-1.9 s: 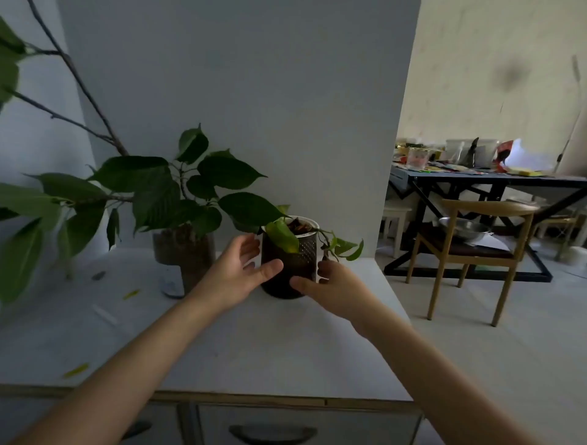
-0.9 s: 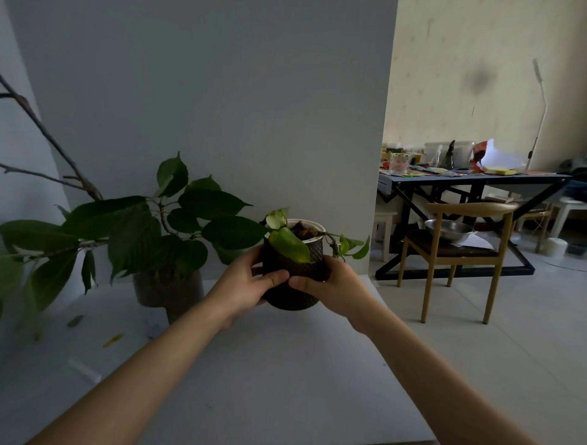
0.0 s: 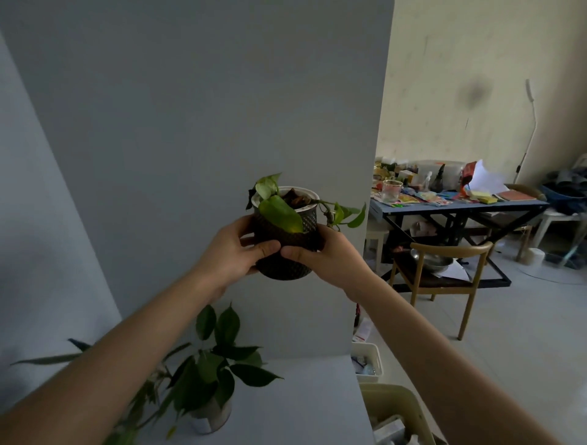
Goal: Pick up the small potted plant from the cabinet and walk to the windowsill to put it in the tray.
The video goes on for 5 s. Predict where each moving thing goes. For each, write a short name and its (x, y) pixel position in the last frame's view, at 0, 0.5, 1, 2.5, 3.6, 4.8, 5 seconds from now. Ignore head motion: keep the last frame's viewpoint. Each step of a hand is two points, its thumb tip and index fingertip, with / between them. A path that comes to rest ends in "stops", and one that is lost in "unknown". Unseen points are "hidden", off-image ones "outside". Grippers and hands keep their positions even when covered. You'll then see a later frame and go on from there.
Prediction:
small plant in dark textured pot: (285, 233) (313, 107) (398, 35) outside outside outside outside
left hand: (276, 241)/(269, 216) (302, 105)/(293, 88) (388, 24)/(383, 18) outside outside outside outside
right hand: (282, 248)/(295, 230) (309, 117)/(325, 120) (393, 42)/(410, 54) outside outside outside outside

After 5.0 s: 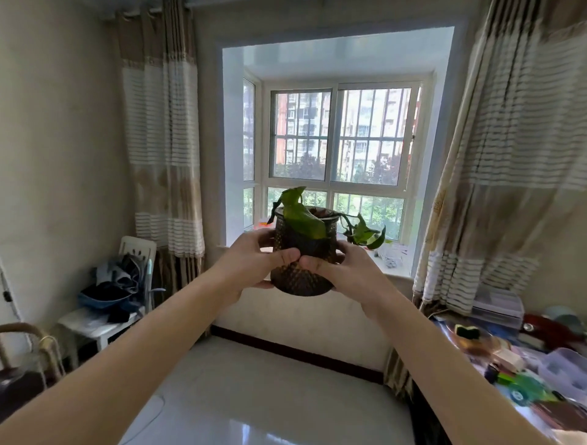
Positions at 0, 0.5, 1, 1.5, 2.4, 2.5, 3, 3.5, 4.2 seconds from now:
small plant in dark textured pot: (305, 250) (293, 214) (302, 198) (295, 190) (309, 185) (309, 185) (314, 184) (320, 185) (318, 188)
left hand: (298, 247)/(294, 230) (291, 211)/(287, 202) (299, 197)/(296, 190) (293, 189)/(293, 184) (306, 185)/(307, 182) (307, 185)/(307, 182) (312, 185)/(314, 182) (318, 185)/(319, 183) (316, 189)/(317, 186)
right hand: (300, 259)/(306, 245) (290, 219)/(294, 211) (299, 201)/(303, 197) (293, 193)/(296, 189) (306, 187)/(308, 184) (307, 187)/(308, 183) (312, 186)/(313, 182) (318, 186)/(320, 183) (316, 190)/(318, 187)

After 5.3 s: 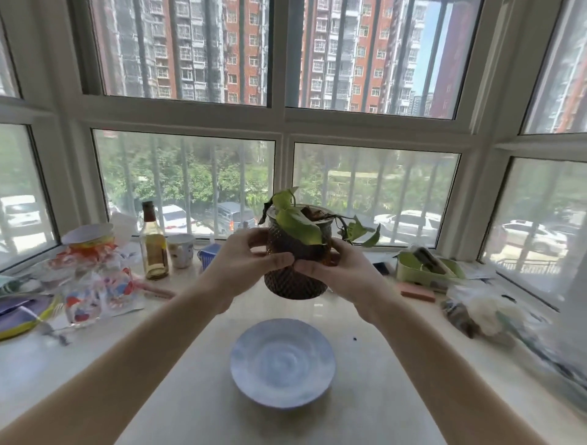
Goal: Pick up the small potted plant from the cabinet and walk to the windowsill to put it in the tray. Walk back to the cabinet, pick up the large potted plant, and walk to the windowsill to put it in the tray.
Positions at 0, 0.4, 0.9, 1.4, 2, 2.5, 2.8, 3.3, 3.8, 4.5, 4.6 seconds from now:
small plant in dark textured pot: (298, 252) (293, 307) (281, 328) (281, 333) (286, 340) (285, 342) (285, 342) (285, 342) hidden hidden hidden
left hand: (289, 259)/(288, 242) (287, 320)/(283, 296) (275, 343)/(274, 330) (273, 348)/(273, 336) (281, 351)/(270, 325) (249, 316)/(246, 292) (253, 295)/(251, 265) (274, 162)/(276, 146) outside outside outside
right hand: (296, 264)/(300, 244) (294, 332)/(297, 313) (276, 361)/(279, 351) (281, 362)/(288, 365) (287, 361)/(312, 373) (344, 325)/(341, 330) (318, 298)/(321, 278) (313, 150)/(319, 145) outside outside outside

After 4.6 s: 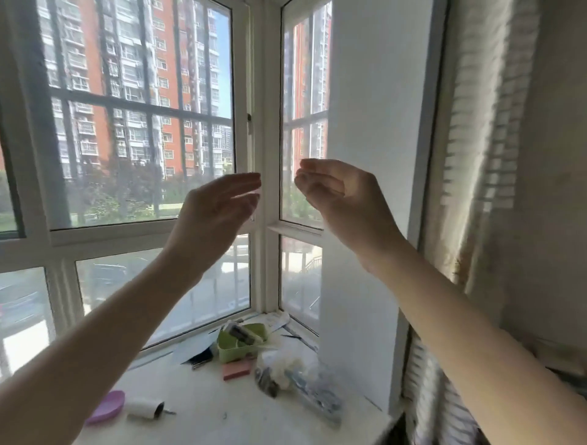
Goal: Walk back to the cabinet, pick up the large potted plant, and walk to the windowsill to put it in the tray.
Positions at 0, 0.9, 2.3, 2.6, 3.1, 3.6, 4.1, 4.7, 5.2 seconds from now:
left hand: (252, 203)/(259, 177) outside unknown
right hand: (301, 178)/(301, 165) outside unknown

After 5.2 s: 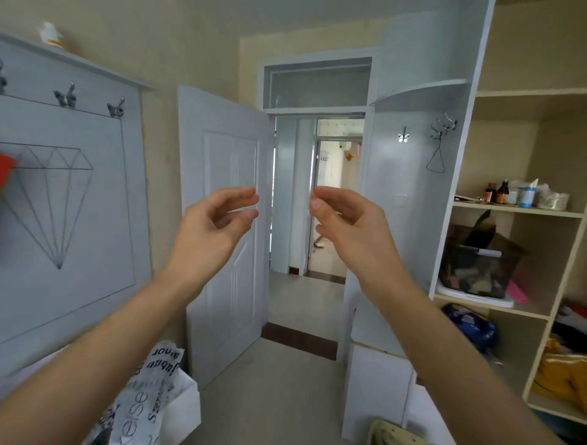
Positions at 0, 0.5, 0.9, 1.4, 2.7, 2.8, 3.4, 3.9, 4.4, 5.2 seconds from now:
left hand: (250, 211)/(255, 189) (279, 199)/(282, 185) (288, 184)/(290, 174) (280, 183)/(283, 175) (314, 179)/(316, 174) (314, 177)/(316, 172) (345, 180)/(347, 176) (373, 182)/(375, 177) (384, 187)/(386, 182) (381, 191)/(385, 186)
right hand: (315, 201)/(316, 186) (307, 191)/(310, 183) (309, 183)/(309, 176) (300, 179)/(301, 174) (328, 178)/(328, 175) (327, 177)/(328, 174) (354, 178)/(357, 176) (379, 179)/(382, 177) (385, 184)/(390, 182) (383, 189)/(388, 187)

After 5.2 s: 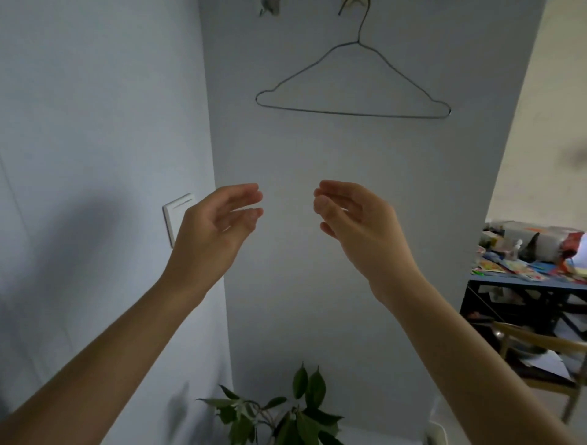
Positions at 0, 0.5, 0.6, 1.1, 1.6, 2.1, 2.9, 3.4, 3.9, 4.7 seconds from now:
large leafy plant in glass jar: (292, 431) (292, 431) (292, 431) (292, 431) (292, 431) (292, 431) (292, 431) (292, 431) outside outside
left hand: (253, 212)/(257, 187) (254, 225)/(256, 209) (257, 229)/(258, 211) (247, 316)/(250, 297) (248, 393)/(251, 373) outside/(250, 442) outside outside/(272, 440) outside/(285, 434) outside/(286, 423)
right hand: (319, 201)/(320, 185) (291, 224)/(293, 214) (289, 229)/(292, 219) (285, 315)/(288, 300) (280, 391)/(283, 370) outside/(302, 434) outside outside/(315, 443) outside/(301, 432) outside/(302, 428)

